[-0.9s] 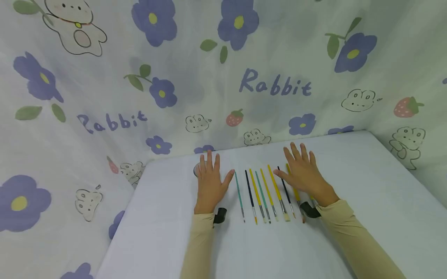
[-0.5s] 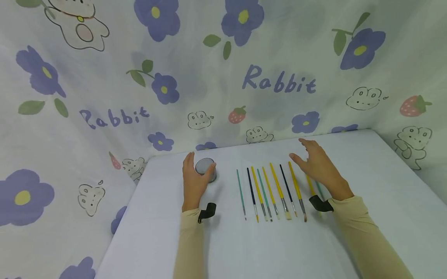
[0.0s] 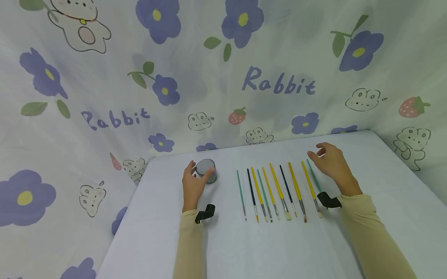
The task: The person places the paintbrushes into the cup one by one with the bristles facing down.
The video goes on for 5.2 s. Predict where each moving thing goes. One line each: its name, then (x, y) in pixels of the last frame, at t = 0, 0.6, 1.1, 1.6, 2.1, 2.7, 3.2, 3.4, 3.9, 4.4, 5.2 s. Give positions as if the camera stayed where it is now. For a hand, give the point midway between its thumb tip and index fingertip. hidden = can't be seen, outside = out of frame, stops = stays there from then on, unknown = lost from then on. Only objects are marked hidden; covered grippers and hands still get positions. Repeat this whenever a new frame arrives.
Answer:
small gray translucent cup: (207, 170) (207, 171) (212, 172) (216, 173) (219, 174) stops
thin teal paintbrush: (316, 183) (316, 183) (316, 183) (317, 183) (319, 184) (318, 178) (315, 172) (312, 168) (295, 161) (276, 152) (246, 144)
left hand: (194, 165) (197, 168) (203, 169) (205, 171) (209, 171) stops
right hand: (307, 149) (310, 160) (309, 170) (310, 178) (311, 179) (311, 168) (310, 162) (308, 160) (294, 150) (275, 145) (243, 138)

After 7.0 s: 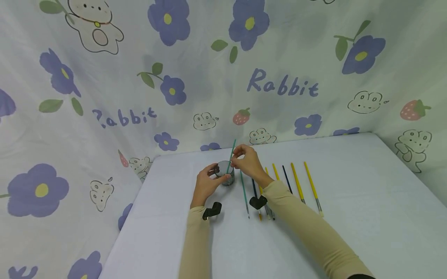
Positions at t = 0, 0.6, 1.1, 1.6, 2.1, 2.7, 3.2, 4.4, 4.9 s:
yellow paintbrush with pale bristles: (314, 190) (314, 190) (314, 190) (314, 190) (314, 190) (314, 190) (312, 189) (299, 179) (290, 172)
right hand: (225, 157) (230, 154) (262, 151) (292, 152) (302, 160) (303, 173) (304, 180) (294, 168) (287, 159)

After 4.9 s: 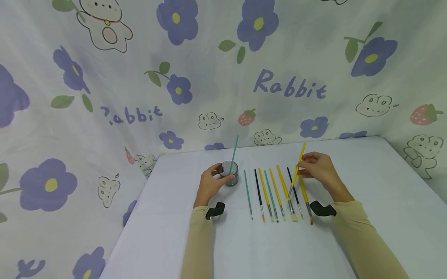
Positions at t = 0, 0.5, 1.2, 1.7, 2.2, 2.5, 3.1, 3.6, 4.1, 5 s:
yellow paintbrush with pale bristles: (295, 174) (282, 165) (267, 153) (255, 148) (247, 146) (243, 151) (239, 154) stops
right hand: (293, 161) (281, 152) (266, 144) (254, 139) (245, 139) (241, 142) (236, 147) (234, 151) (235, 151) (283, 155)

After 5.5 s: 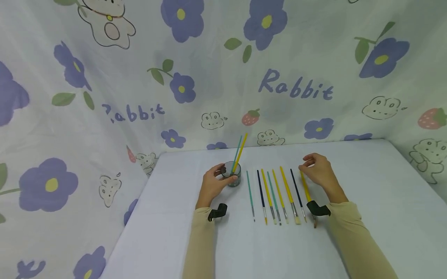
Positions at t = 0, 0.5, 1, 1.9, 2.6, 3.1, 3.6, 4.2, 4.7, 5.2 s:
yellow paintbrush with brown bristles: (308, 196) (308, 196) (308, 196) (300, 184) (282, 161) (271, 152) (262, 147) (252, 147) (249, 147) (246, 152)
right hand: (295, 164) (297, 175) (299, 183) (293, 169) (282, 146) (272, 139) (263, 135) (252, 136) (249, 136) (245, 142)

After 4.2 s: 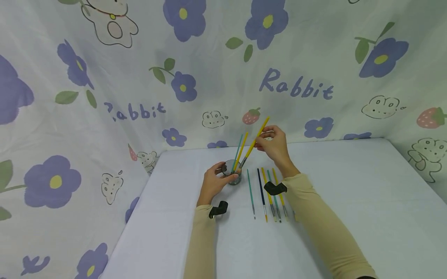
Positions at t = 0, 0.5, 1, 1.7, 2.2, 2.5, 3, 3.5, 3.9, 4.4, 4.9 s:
yellow paintbrush with brown bristles: (253, 146) (250, 146) (247, 150) (243, 155) (238, 154) stops
right hand: (252, 135) (250, 134) (246, 141) (241, 147) (241, 147) (250, 145) (277, 151) (287, 163) (290, 172) (290, 181) (292, 184)

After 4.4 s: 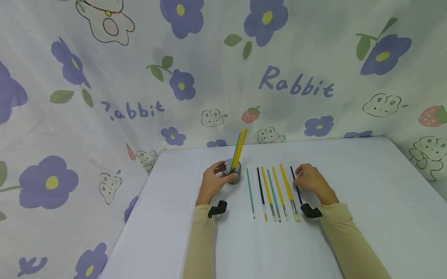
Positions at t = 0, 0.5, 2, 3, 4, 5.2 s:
dark navy paintbrush: (298, 191) (303, 192) (275, 156) (257, 148) (244, 151) (240, 156)
right hand: (289, 181) (291, 184) (279, 147) (260, 136) (246, 141) (239, 148)

